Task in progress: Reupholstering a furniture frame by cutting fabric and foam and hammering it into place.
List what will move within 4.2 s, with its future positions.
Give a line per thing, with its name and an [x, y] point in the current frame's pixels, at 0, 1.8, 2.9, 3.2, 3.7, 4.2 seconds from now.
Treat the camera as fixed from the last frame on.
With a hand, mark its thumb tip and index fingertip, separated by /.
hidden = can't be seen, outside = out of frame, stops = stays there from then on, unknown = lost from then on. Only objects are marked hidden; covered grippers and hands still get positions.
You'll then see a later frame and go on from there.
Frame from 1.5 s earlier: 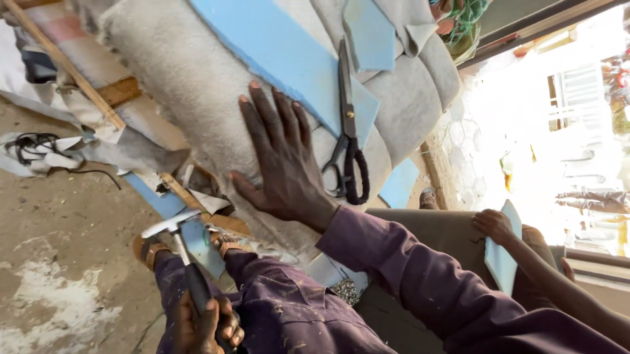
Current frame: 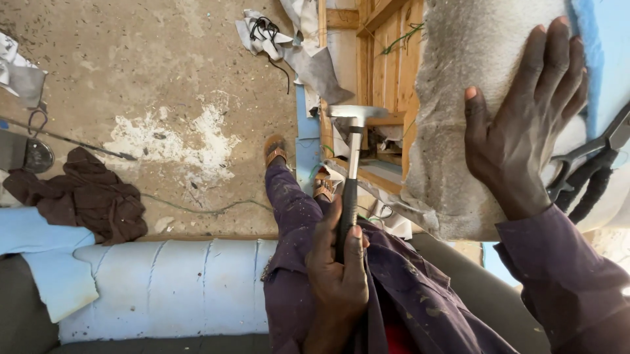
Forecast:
steel hammer with black grip: [351, 180] [379, 225] [317, 190] [359, 201] [340, 203] [285, 153]
left hand: [361, 231]/[345, 201] [359, 265]/[353, 226] [340, 242]/[326, 215] [358, 249]/[347, 216] [348, 245]/[333, 216] [272, 184]/[272, 158]
right hand: [468, 89]/[540, 28] [460, 81]/[530, 23] [466, 84]/[540, 28] [468, 86]/[544, 28] [464, 90]/[540, 30] [474, 76]/[546, 22]

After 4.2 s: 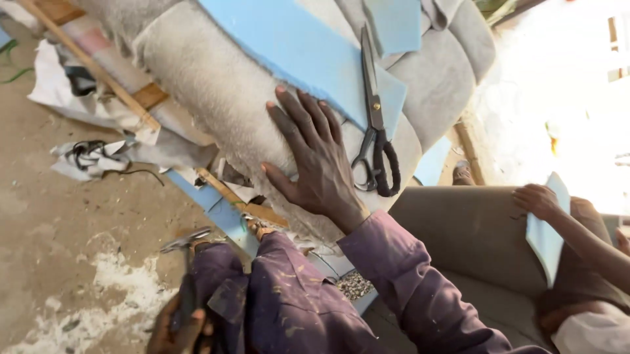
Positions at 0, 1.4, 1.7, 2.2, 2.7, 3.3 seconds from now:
steel hammer with black grip: [188, 278] hidden outside hidden hidden hidden
right hand: [259, 161]/[268, 105] [246, 157]/[265, 112] outside outside outside outside

